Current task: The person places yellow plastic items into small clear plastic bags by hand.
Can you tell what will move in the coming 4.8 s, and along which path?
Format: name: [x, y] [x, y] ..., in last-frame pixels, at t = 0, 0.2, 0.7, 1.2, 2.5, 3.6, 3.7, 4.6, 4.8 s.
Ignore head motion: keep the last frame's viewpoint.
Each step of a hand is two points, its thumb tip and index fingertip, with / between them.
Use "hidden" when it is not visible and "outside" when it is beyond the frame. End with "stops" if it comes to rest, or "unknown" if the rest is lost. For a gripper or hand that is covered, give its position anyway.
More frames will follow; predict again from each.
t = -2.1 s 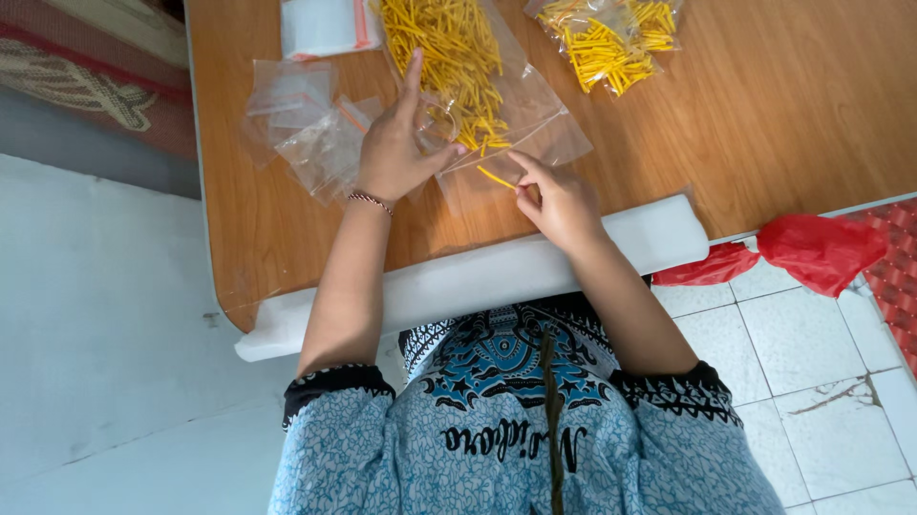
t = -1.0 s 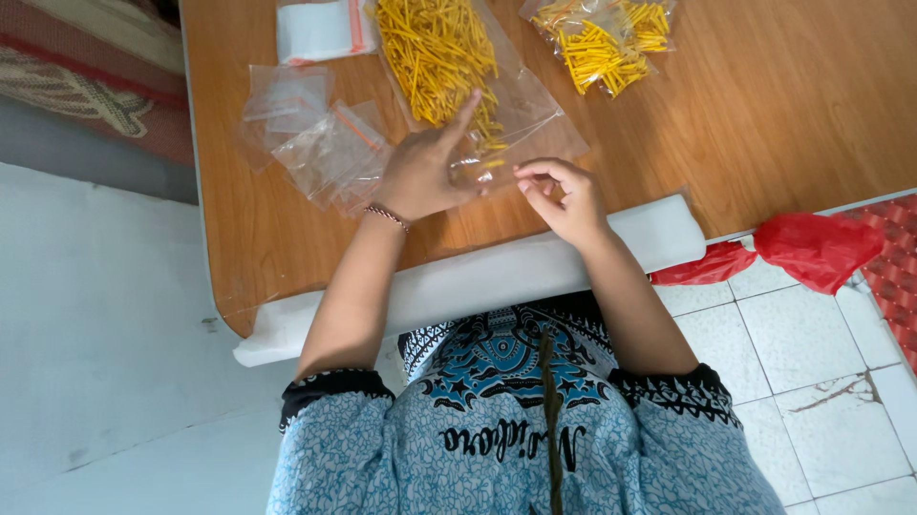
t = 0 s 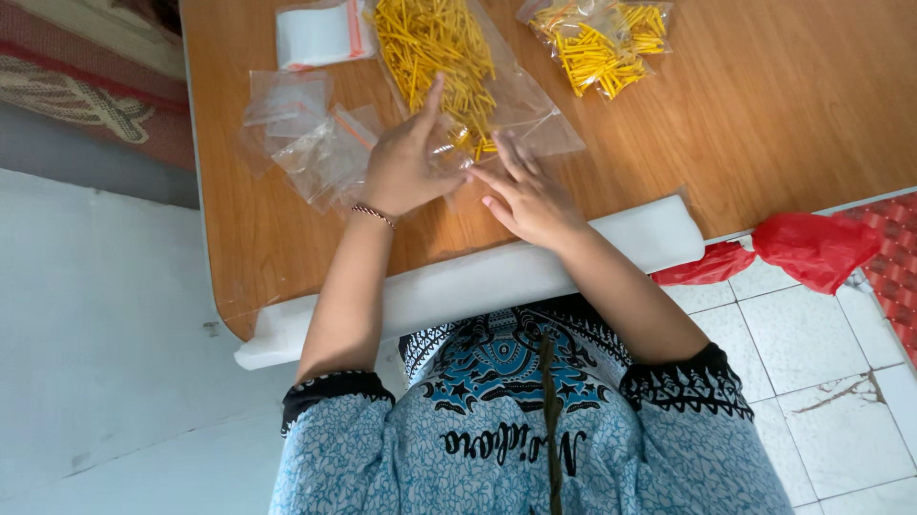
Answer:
small clear zip bag: [449, 152] [468, 162] [470, 163] [459, 158] [442, 142] [427, 134] [427, 135] [434, 136] [438, 138]
yellow plastic stick: hidden hidden hidden hidden hidden [461, 138] [464, 140] [469, 175] [480, 139]
left hand: [470, 172]/[440, 77] [482, 182]/[465, 87] [484, 180]/[466, 87] [469, 170]/[453, 78] [461, 154]/[427, 73] [433, 143]/[403, 66] [438, 144]/[404, 65] [449, 145]/[407, 67] [446, 152]/[419, 69]
right hand: [485, 200]/[468, 168] [483, 194]/[497, 180] [499, 199]/[502, 193] [501, 190]/[503, 162] [471, 143]/[456, 91] [469, 152]/[461, 146] [472, 149]/[473, 155] [479, 172]/[465, 176] [484, 144]/[479, 124]

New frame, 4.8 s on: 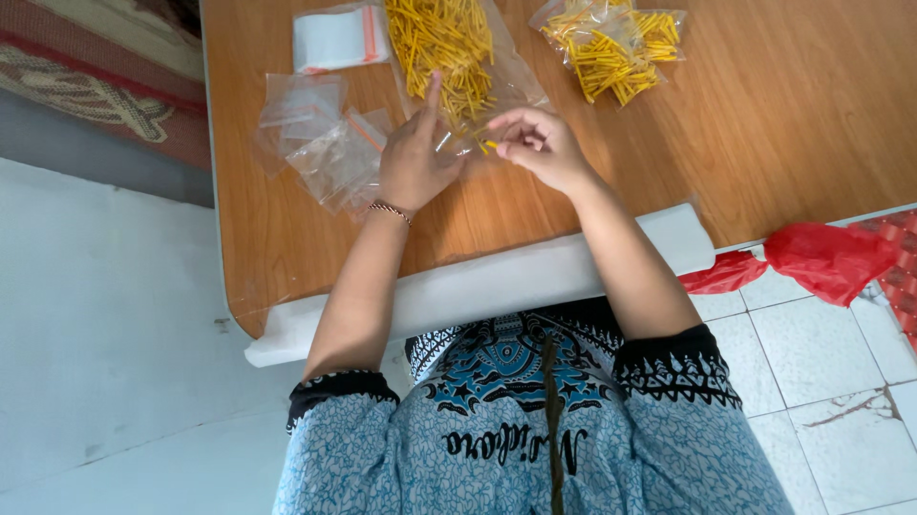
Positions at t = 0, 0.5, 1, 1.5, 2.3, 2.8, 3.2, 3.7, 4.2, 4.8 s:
small clear zip bag: [451, 143] [457, 151] [448, 137] [448, 136] [448, 138] [471, 156] stops
left hand: [459, 156]/[434, 75] [465, 161]/[452, 82] [465, 137]/[427, 75] [457, 146]/[426, 74] [463, 144]/[427, 73] [479, 163]/[476, 96] [467, 157]/[456, 86] [469, 150]/[459, 92] [452, 135]/[461, 97] [464, 135]/[471, 106]
right hand: [497, 149]/[493, 129] [477, 155]/[469, 142] [473, 164]/[474, 157] [483, 165]/[484, 161] [487, 164]/[478, 163] [514, 157]/[496, 157] [521, 140]/[505, 138] [490, 157]/[479, 156] [480, 159]/[487, 138] [460, 146]/[467, 138]

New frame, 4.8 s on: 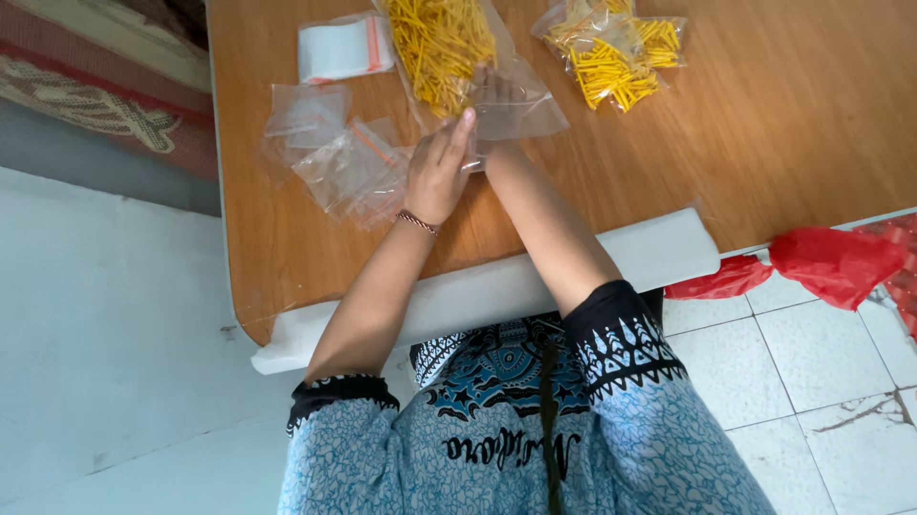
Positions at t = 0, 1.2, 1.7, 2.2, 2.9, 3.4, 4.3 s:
small clear zip bag: [470, 157] [452, 147] [441, 136] [454, 148] [457, 150] stops
left hand: [467, 140]/[474, 112] [464, 144]/[437, 87] [468, 146]/[411, 75] [474, 162]/[438, 80] [476, 163]/[444, 82] [477, 165]/[454, 88] [474, 158]/[448, 86]
right hand: [464, 150]/[471, 143] [522, 149]/[500, 123] [506, 156]/[509, 150] [509, 149]/[509, 150] [512, 139]/[516, 143] [499, 143]/[493, 139] [503, 171]/[497, 164]

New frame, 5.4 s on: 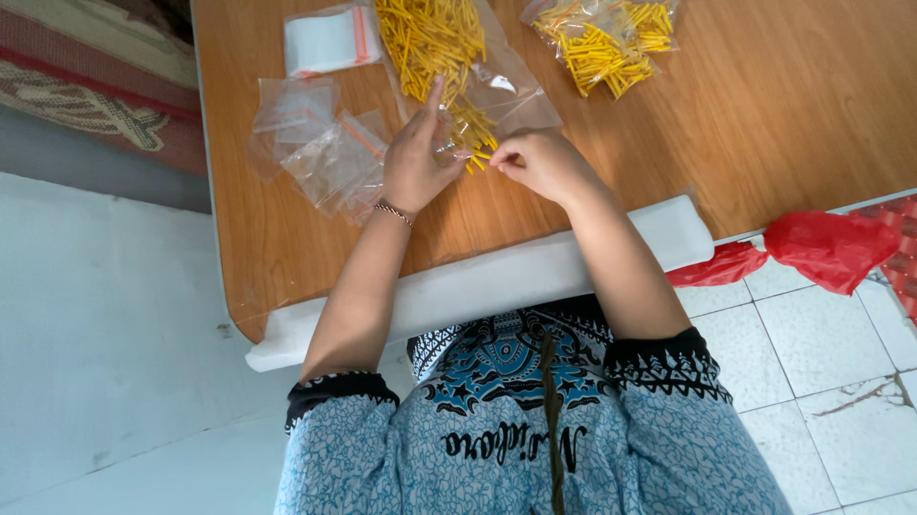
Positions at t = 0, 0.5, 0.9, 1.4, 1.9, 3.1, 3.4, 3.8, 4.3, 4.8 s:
small clear zip bag: [450, 145] [454, 148] [451, 144] [441, 136] [442, 136] [456, 149] [460, 152] [452, 144] [439, 134] [436, 132]
yellow plastic stick: [483, 156] [488, 137] hidden hidden hidden hidden hidden hidden hidden hidden
yellow plastic stick: hidden hidden hidden hidden [475, 158] [474, 138] hidden hidden hidden hidden
left hand: [462, 157]/[437, 79] [463, 161]/[445, 83] [466, 156]/[437, 78] [465, 146]/[419, 73] [465, 145]/[418, 75] [470, 162]/[445, 80] [469, 167]/[454, 86] [468, 157]/[440, 80] [464, 139]/[415, 74] [461, 135]/[410, 75]
right hand: [502, 166]/[494, 166] [505, 138]/[501, 135] [495, 139]/[486, 128] [492, 156]/[493, 162] [489, 164]/[494, 169] [488, 133]/[483, 125] [497, 126]/[486, 114] [514, 126]/[506, 133] [502, 147]/[483, 134] [486, 152]/[483, 137]

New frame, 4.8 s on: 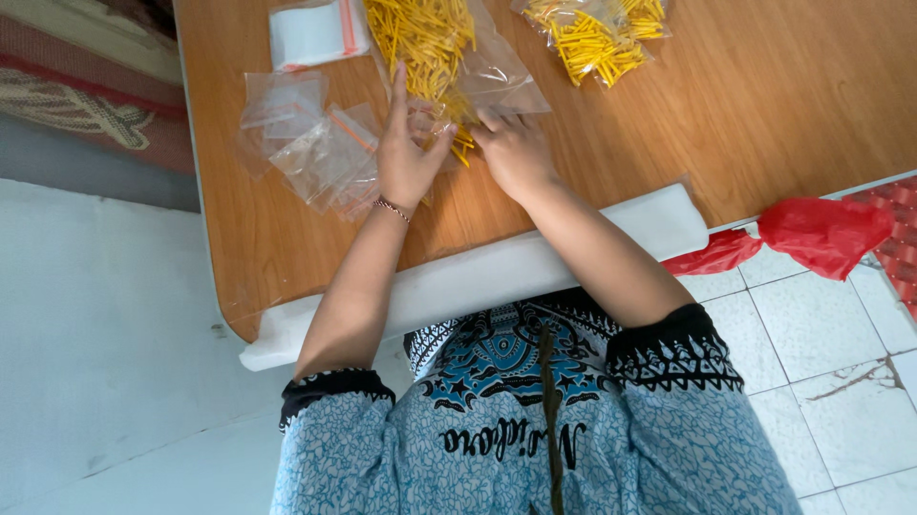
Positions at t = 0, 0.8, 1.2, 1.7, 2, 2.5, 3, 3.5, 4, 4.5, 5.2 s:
small clear zip bag: [426, 126] [426, 125] [426, 125] [426, 126] [425, 125] [424, 126] [443, 139] [452, 147] [440, 137] stops
yellow plastic stick: hidden hidden hidden hidden hidden [472, 148] [480, 129] [466, 150] hidden hidden hidden
left hand: [452, 129]/[398, 68] [453, 132]/[399, 68] [453, 131]/[399, 69] [451, 131]/[399, 68] [454, 131]/[395, 68] [453, 132]/[397, 67] [465, 153]/[421, 79] [467, 166]/[436, 87] [462, 154]/[426, 80] [462, 156]/[434, 81] [465, 155]/[434, 81]
right hand: [477, 146]/[474, 131] [475, 141]/[477, 139] [471, 140]/[475, 135] [478, 134]/[481, 136] [479, 139]/[475, 130] [495, 149]/[485, 147] [503, 124]/[493, 119] [484, 145]/[475, 134] [489, 126]/[475, 121] [484, 137]/[456, 125] [496, 110]/[495, 97]

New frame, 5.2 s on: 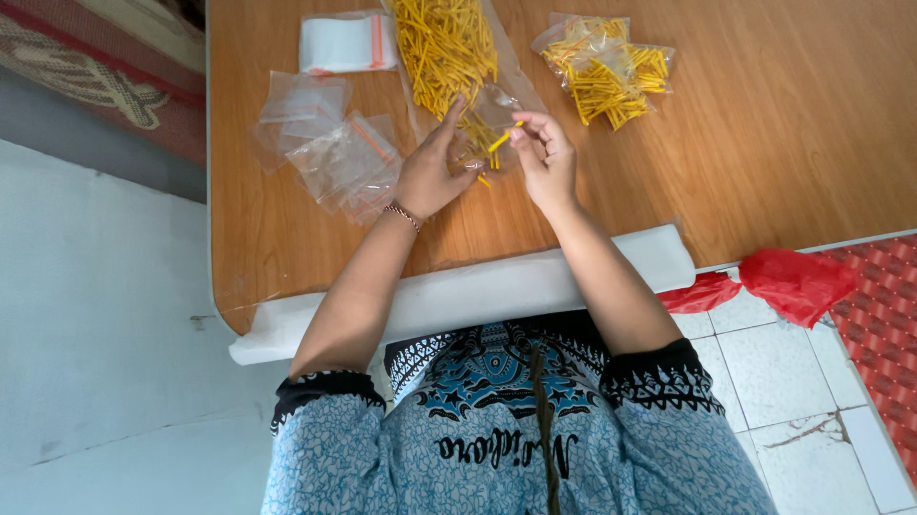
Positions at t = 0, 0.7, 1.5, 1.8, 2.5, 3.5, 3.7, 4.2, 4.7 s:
small clear zip bag: [464, 153] [454, 143] [449, 140] [449, 140] [449, 142] [466, 158] [469, 158] [455, 145] [448, 142]
yellow plastic stick: [503, 139] [470, 132] [467, 129] [467, 130] [466, 131] hidden hidden hidden hidden
left hand: [480, 171]/[461, 98] [474, 152]/[439, 84] [475, 148]/[430, 83] [474, 150]/[430, 83] [474, 152]/[429, 85] [478, 175]/[464, 99] [477, 175]/[467, 98] [476, 154]/[437, 87] [475, 150]/[425, 84]
right hand: [516, 132]/[515, 119] [498, 154]/[492, 157] [485, 164]/[484, 160] [480, 160]/[490, 159] [501, 172]/[499, 165] [493, 152]/[483, 137] [503, 148]/[489, 138] [514, 151]/[503, 159] [489, 184]/[493, 184]

